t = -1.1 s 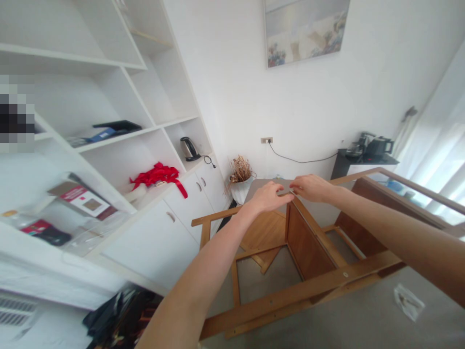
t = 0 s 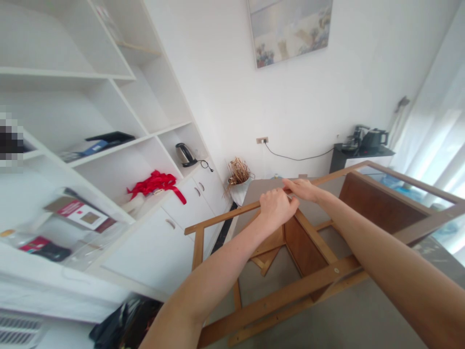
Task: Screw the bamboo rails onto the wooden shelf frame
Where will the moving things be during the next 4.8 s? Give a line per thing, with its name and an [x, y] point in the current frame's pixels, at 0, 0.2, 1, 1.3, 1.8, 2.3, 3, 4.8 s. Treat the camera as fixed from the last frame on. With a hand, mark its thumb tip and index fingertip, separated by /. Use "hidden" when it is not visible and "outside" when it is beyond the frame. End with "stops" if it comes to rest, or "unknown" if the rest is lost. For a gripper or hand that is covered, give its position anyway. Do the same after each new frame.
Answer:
bamboo shelf frame: [311, 242] [312, 242] [306, 244] [304, 245] [304, 249] [306, 249] [306, 251] [309, 259]
left hand: [292, 198]/[283, 198] [291, 198]/[283, 198] [283, 201]/[286, 199] [280, 203]/[287, 202] [281, 204]/[288, 202] [284, 197]/[284, 199] [277, 205]/[279, 206] unknown
right hand: [284, 181]/[283, 194] [283, 182]/[283, 195] [284, 185]/[283, 196] [284, 185]/[284, 197] [288, 189]/[285, 199] [291, 192]/[285, 196] [292, 197]/[284, 196] [299, 233]/[294, 240]

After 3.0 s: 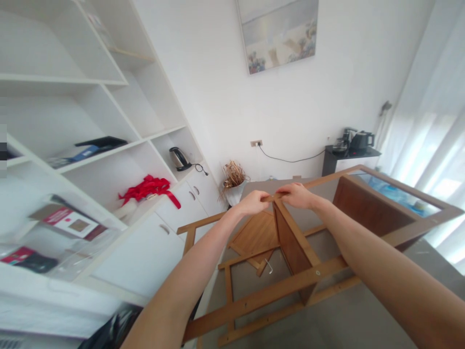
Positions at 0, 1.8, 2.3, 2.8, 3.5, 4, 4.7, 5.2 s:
bamboo shelf frame: [298, 248] [300, 255] [300, 256] [302, 253] [302, 253] [309, 250] [319, 243] [316, 232]
silver Allen key: [269, 266] hidden hidden hidden [380, 325] [422, 332] [462, 247] [441, 214]
right hand: [283, 197]/[275, 196] [288, 229]/[284, 236] [289, 227]/[282, 233] [299, 230]/[287, 227] [355, 322]/[343, 331] [383, 313]/[378, 330] [402, 232]/[390, 238] unknown

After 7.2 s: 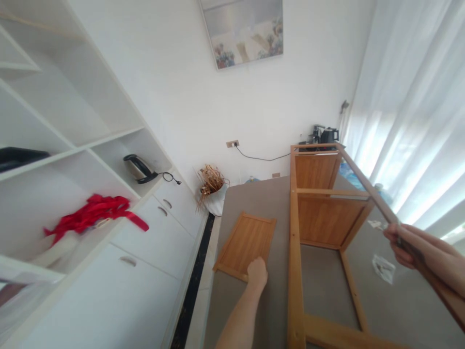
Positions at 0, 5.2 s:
bamboo shelf frame: [327, 223] [365, 242]
left hand: [267, 269]/[262, 264] [287, 327]/outside

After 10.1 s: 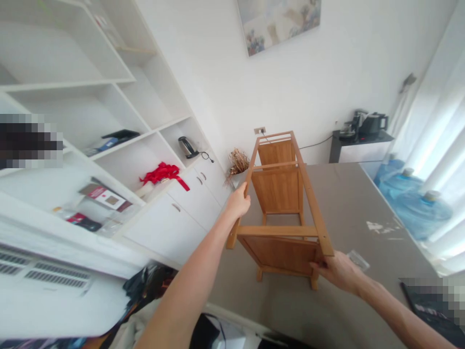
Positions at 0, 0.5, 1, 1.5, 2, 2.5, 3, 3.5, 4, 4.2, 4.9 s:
bamboo shelf frame: [279, 196] [284, 193] [290, 190] [288, 188] [287, 188] [283, 187] [283, 189] [281, 194] [279, 197] [279, 198] [286, 196]
slatted bamboo shelf panel: [280, 252] [277, 251] [279, 241] [280, 238] [278, 237] [277, 237] [277, 239] [278, 244] [279, 246] stops
small metal screw: hidden hidden hidden hidden hidden hidden [355, 244] [326, 232] [324, 233] [324, 234] hidden
left hand: [249, 197]/[247, 185] [321, 250]/[319, 228] [310, 240]/[313, 229] [310, 239]/[313, 228] [310, 239]/[312, 228] [310, 240]/[311, 228] [313, 243]/[312, 232] [318, 242]/[311, 239] [315, 243]/[310, 240] [318, 248]/[310, 241] [317, 246]/[328, 229]
right hand: [316, 264]/[322, 272] [318, 261]/[320, 266] [341, 276]/[334, 274] [344, 285]/[340, 288] [362, 262]/[360, 264] [360, 262]/[358, 265] [358, 245]/[354, 244] [334, 233]/[327, 230] [331, 235]/[324, 236] [331, 236]/[324, 239] [341, 245]/[330, 241]

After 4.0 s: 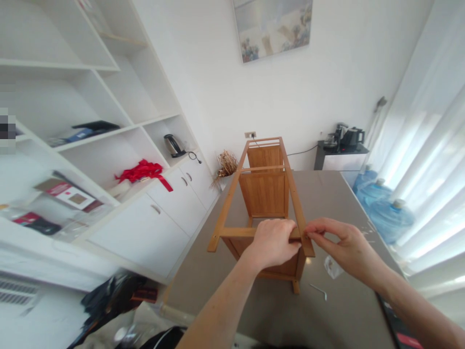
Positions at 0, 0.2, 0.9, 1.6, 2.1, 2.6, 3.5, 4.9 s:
bamboo shelf frame: [264, 198] [265, 198] [271, 196] [276, 194] [279, 192] [282, 193] [281, 194] [299, 186]
slatted bamboo shelf panel: [262, 247] [260, 248] [262, 248] [270, 247] [271, 245] [270, 247] [269, 247] [279, 233]
left hand: [297, 243]/[292, 241] [299, 247]/[293, 241] [299, 245]/[309, 228] [302, 243]/[313, 235] [301, 240]/[315, 232] [304, 239]/[318, 231] [303, 245]/[315, 236] [316, 241]/[322, 229]
right hand: [311, 234]/[306, 236] [311, 235]/[306, 238] [320, 244]/[311, 240] [315, 246]/[313, 253] [314, 246]/[315, 254] [313, 247]/[313, 256] [315, 248]/[314, 257] [317, 245]/[313, 250]

